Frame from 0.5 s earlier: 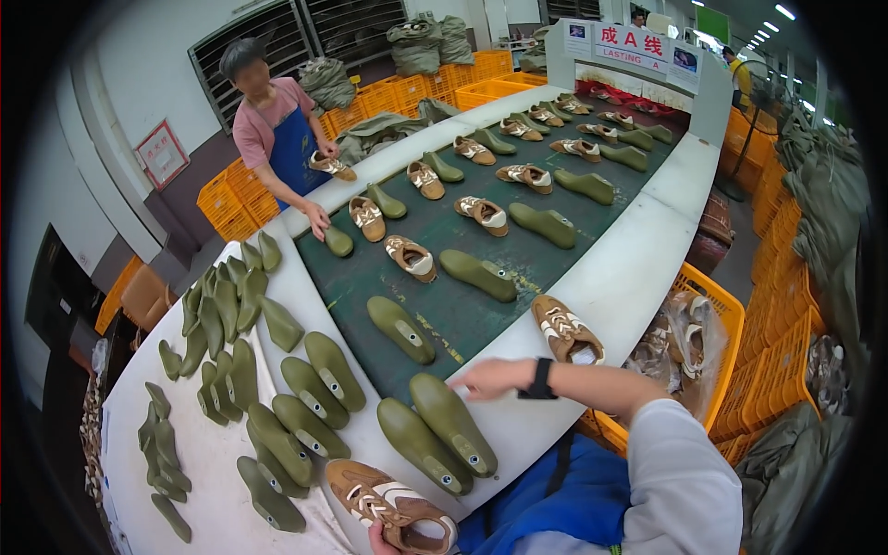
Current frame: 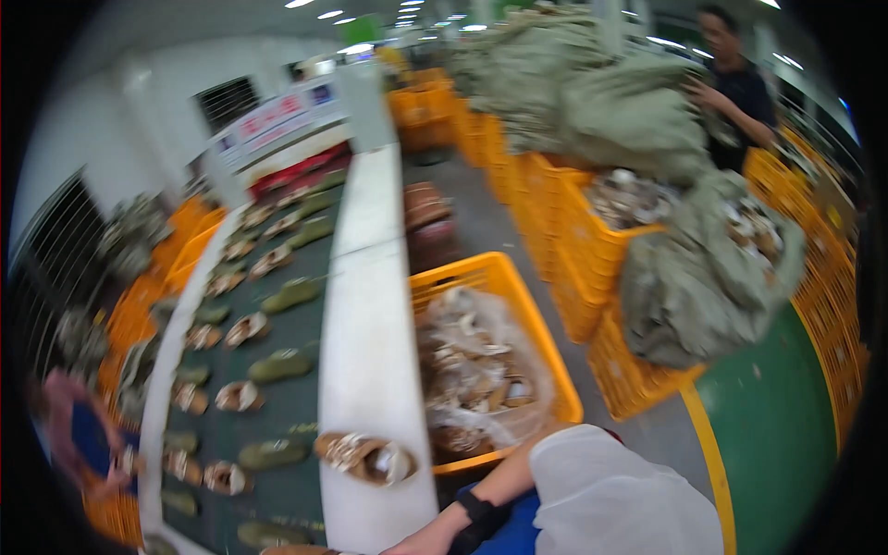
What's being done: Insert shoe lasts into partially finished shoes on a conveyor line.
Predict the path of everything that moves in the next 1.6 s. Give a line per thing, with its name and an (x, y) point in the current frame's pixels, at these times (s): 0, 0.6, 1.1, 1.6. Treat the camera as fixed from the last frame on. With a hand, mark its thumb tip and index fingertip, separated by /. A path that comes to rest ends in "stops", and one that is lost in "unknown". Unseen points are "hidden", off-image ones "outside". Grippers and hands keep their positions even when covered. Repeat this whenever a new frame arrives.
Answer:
brown and white sneaker: (302, 551) (339, 488) (290, 508) hidden
left hand: outside (412, 552)/(373, 552) outside outside
right hand: outside (381, 546)/(364, 540) (427, 498)/(416, 492) (421, 498)/(408, 494)

